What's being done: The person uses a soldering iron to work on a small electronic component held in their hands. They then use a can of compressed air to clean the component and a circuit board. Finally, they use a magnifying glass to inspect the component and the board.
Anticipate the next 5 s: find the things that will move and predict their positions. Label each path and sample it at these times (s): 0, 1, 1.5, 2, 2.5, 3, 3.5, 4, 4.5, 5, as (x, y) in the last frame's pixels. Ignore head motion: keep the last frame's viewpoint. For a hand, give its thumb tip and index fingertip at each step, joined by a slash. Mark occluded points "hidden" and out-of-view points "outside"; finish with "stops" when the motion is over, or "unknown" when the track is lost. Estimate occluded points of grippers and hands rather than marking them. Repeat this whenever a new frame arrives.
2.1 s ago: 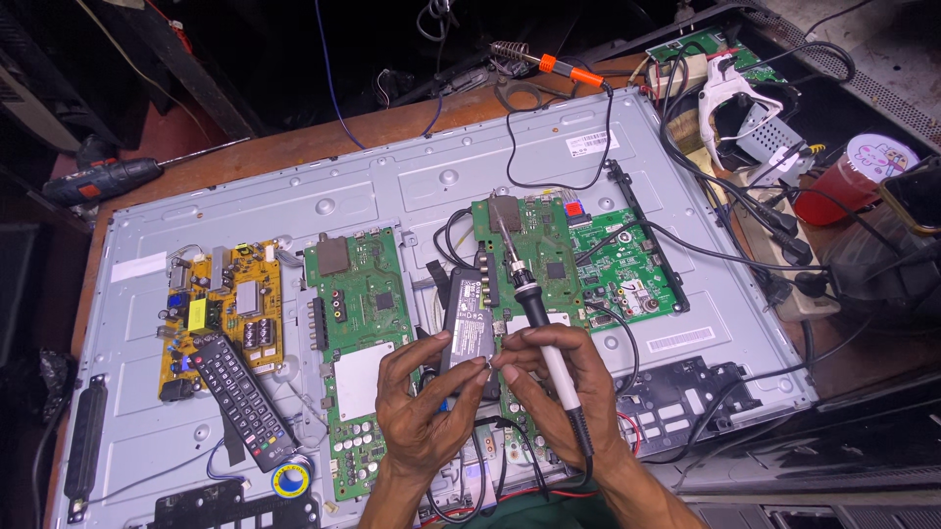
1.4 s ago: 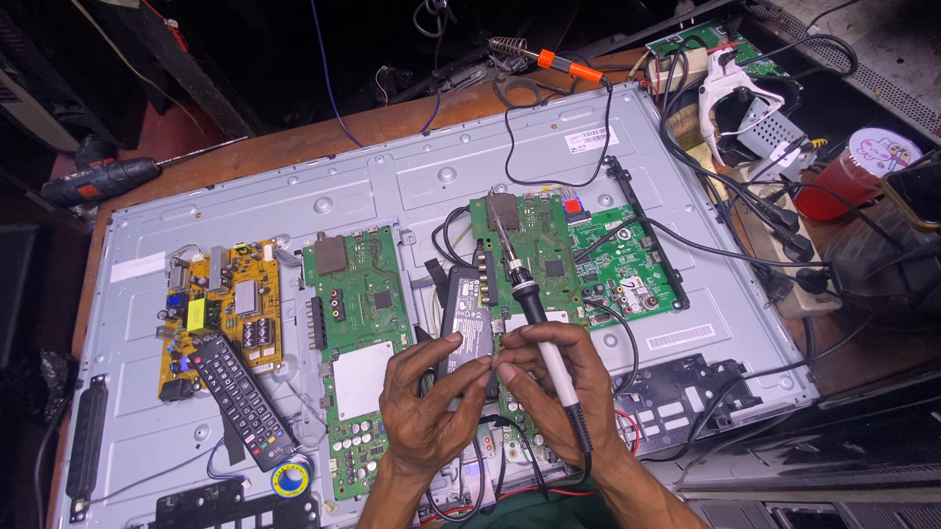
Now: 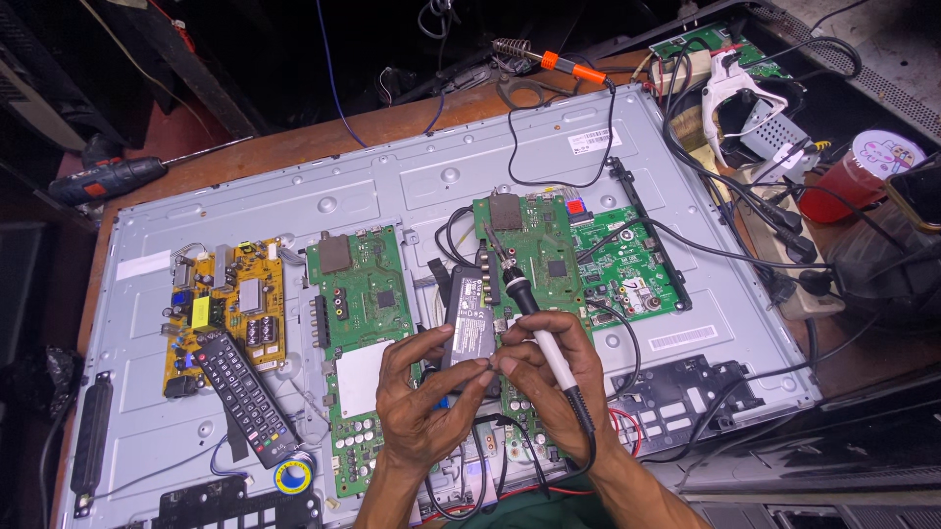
black and white soldering iron: (537, 326) (521, 348) (522, 347) (523, 349) (536, 348) (522, 352) (519, 352) (472, 366) (323, 433) (244, 469)
tiny electronic component: (493, 364) (487, 372) (495, 370) (495, 373) (488, 375) (488, 375) (487, 373) (442, 382) (300, 458) (222, 503)
left hand: (483, 372)/(479, 364) (475, 369)/(478, 364) (485, 374)/(488, 369) (483, 372)/(487, 373) (478, 374)/(480, 375) (478, 377)/(476, 377) (481, 374)/(472, 378) (434, 383)/(430, 378) (298, 467)/(299, 456) (219, 513)/(223, 499)
right hand: (504, 366)/(525, 329) (500, 377)/(507, 364) (503, 373)/(516, 363) (505, 374)/(514, 362) (508, 376)/(518, 369) (500, 383)/(506, 374) (503, 380)/(506, 373) (455, 395)/(458, 386) (311, 464)/(307, 454) (232, 508)/(223, 493)

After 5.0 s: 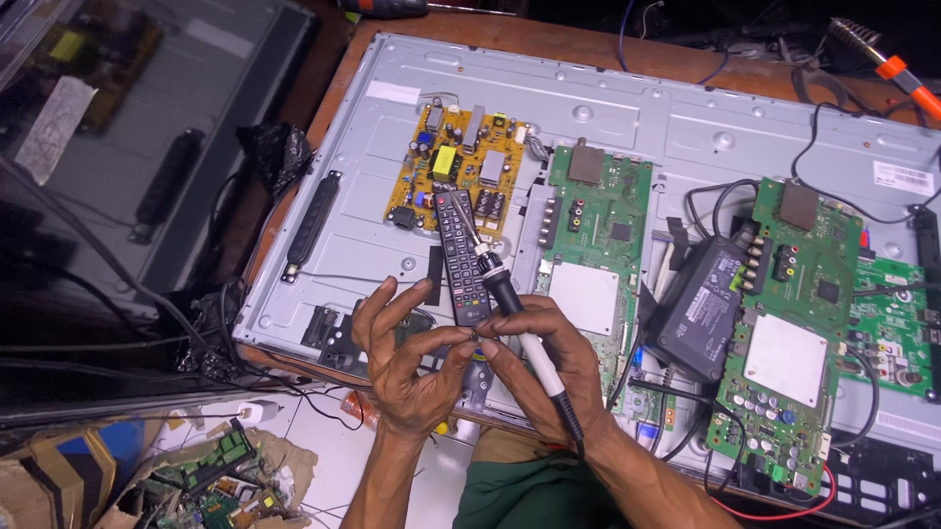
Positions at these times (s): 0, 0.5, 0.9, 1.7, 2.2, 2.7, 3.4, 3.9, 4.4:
black and white soldering iron: (518, 319) (530, 307) (535, 298) (535, 297) (538, 296) (583, 304) (821, 354) (910, 369) (831, 337)
tiny electronic component: (476, 336) (489, 323) (493, 319) (492, 317) (496, 315) (535, 316) (737, 347) (779, 351) (729, 323)
left hand: (466, 343)/(464, 334) (481, 328)/(475, 321) (485, 323)/(480, 316) (484, 324)/(477, 316) (487, 322)/(484, 314) (523, 323)/(519, 313) (716, 348)/(707, 337) (772, 351)/(761, 344) (723, 326)/(716, 316)
right hand: (488, 346)/(497, 330) (503, 331)/(513, 315) (505, 329)/(517, 309) (509, 329)/(519, 312) (512, 328)/(521, 312) (553, 333)/(565, 318) (766, 375)/(781, 357) (830, 397)/(871, 360) (765, 366)/(796, 302)

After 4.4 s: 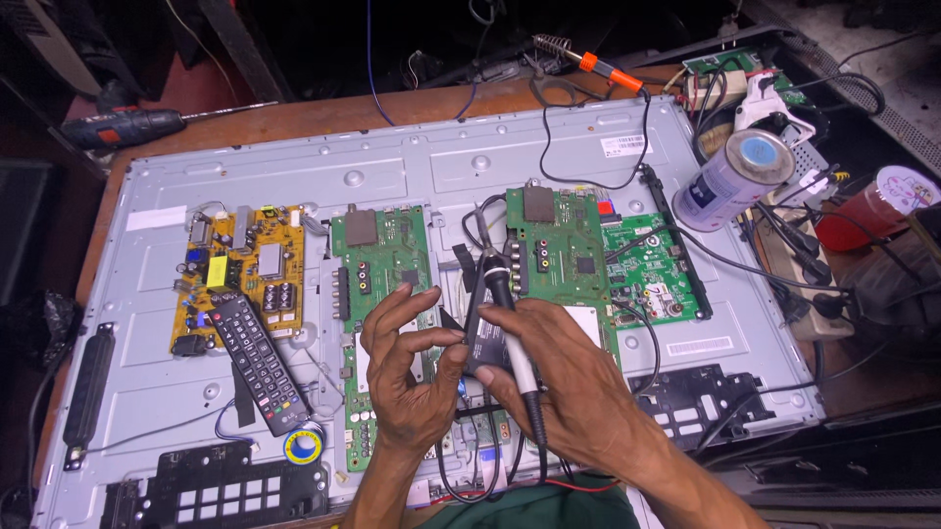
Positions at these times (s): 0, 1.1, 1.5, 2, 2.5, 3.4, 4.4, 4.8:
black and white soldering iron: (512, 332) (470, 283) (460, 258) (450, 259) stops
tiny electronic component: (465, 341) (467, 300) (469, 274) (476, 286) (634, 270) (762, 233) (538, 392) (529, 366)
metal can with blue cap: (731, 181) (731, 181) (731, 181) (731, 181) (731, 181) (711, 205) (590, 325) (596, 318)
left hand: (456, 348)/(456, 338) (459, 306)/(459, 298) (465, 278)/(463, 274) (470, 286)/(468, 282) (630, 271)/(624, 269) (759, 229)/(752, 233) (533, 391)/(502, 399) (522, 369)/(509, 366)
right hand: (484, 375)/(486, 310) (466, 342)/(454, 259) (468, 305)/(442, 241) (471, 297)/(459, 244) (640, 266)/(665, 200) (726, 200)/(801, 140) (571, 365)/(632, 274) (579, 367)/(659, 262)

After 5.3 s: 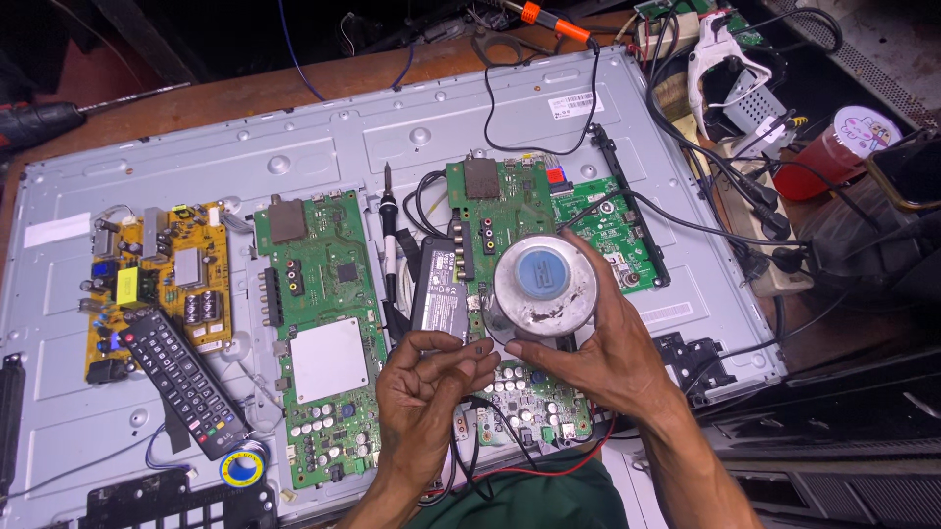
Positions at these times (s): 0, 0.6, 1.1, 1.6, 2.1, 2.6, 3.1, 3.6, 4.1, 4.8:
tiny electronic component: (490, 342) (485, 332) (487, 343) (479, 327) (477, 317) (469, 315) (467, 316) (469, 322) (462, 321) (458, 323)
metal can with blue cap: (543, 289) (528, 291) (532, 306) (542, 290) (541, 285) (540, 283) (537, 301) (526, 301) (520, 296) (517, 291)
left hand: (469, 363)/(457, 350) (473, 349)/(461, 331) (473, 353)/(463, 338) (469, 339)/(457, 325) (465, 328)/(456, 311) (460, 329)/(450, 308) (459, 332)/(451, 311) (466, 349)/(458, 308) (463, 359)/(450, 307) (453, 359)/(447, 308)
right hand: (516, 351)/(568, 231) (514, 336)/(553, 237) (534, 358)/(546, 251) (532, 349)/(570, 237) (514, 341)/(578, 237) (500, 344)/(589, 242) (527, 346)/(558, 240) (514, 340)/(527, 247) (500, 337)/(486, 253) (504, 342)/(474, 255)

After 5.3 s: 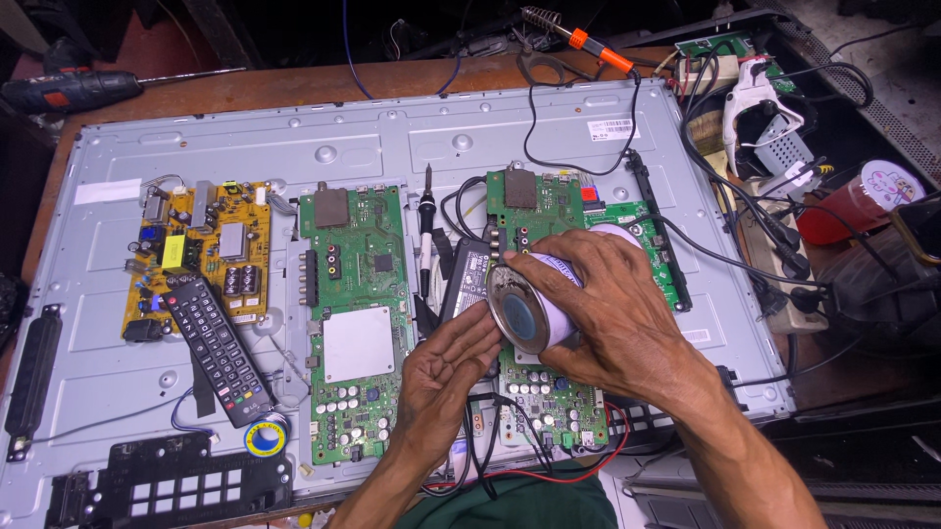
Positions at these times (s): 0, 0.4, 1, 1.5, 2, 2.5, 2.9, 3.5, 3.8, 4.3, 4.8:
metal can with blue cap: (562, 289) (563, 286) (556, 290) (567, 288) (570, 288) (566, 298) (569, 300) (580, 307) (580, 310) stops
left hand: (485, 355)/(484, 308) (486, 355)/(485, 308) (491, 353)/(487, 307) (497, 347)/(491, 305) (501, 321)/(496, 306) (491, 323)/(493, 306) (497, 329)/(497, 310) (496, 336)/(500, 313) (504, 335)/(504, 317) (503, 336)/(504, 319) (488, 331)/(498, 313)
right hand: (558, 350)/(510, 259) (558, 354)/(504, 262) (552, 343)/(522, 247) (562, 347)/(517, 254) (542, 340)/(528, 254) (558, 347)/(553, 241) (573, 355)/(569, 247) (582, 365)/(583, 255) (584, 365)/(582, 258) (580, 366)/(583, 266) (578, 371)/(579, 264)

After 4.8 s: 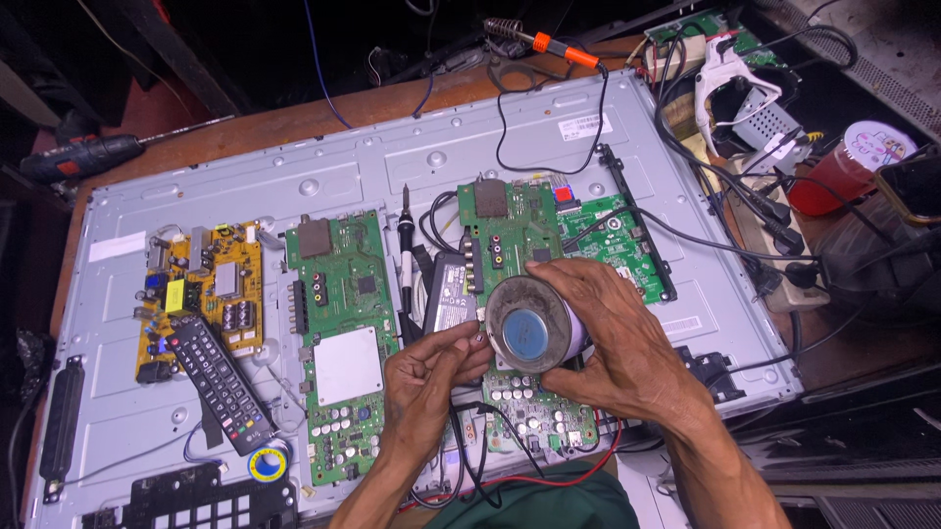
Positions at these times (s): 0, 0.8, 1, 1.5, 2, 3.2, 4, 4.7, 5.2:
tiny electronic component: (481, 331) (480, 330) (481, 332) (490, 334) (494, 338) (500, 337) (506, 336) (565, 348) (643, 347)
metal can with blue cap: (543, 320) (535, 318) (537, 317) (542, 318) (551, 323) (563, 316) (564, 313) (664, 329) (745, 309)
left hand: (464, 344)/(476, 325) (473, 339)/(479, 323) (471, 339)/(479, 324) (485, 347)/(487, 329) (489, 354)/(491, 330) (493, 352)/(495, 331) (505, 353)/(502, 327) (570, 352)/(572, 337) (638, 352)/(638, 339)
right hand: (549, 375)/(532, 271) (529, 364)/(514, 271) (535, 367)/(522, 270) (557, 371)/(535, 268) (557, 373)/(545, 268) (573, 371)/(561, 264) (570, 367)/(562, 262) (635, 372)/(704, 274) (705, 330)/(804, 276)

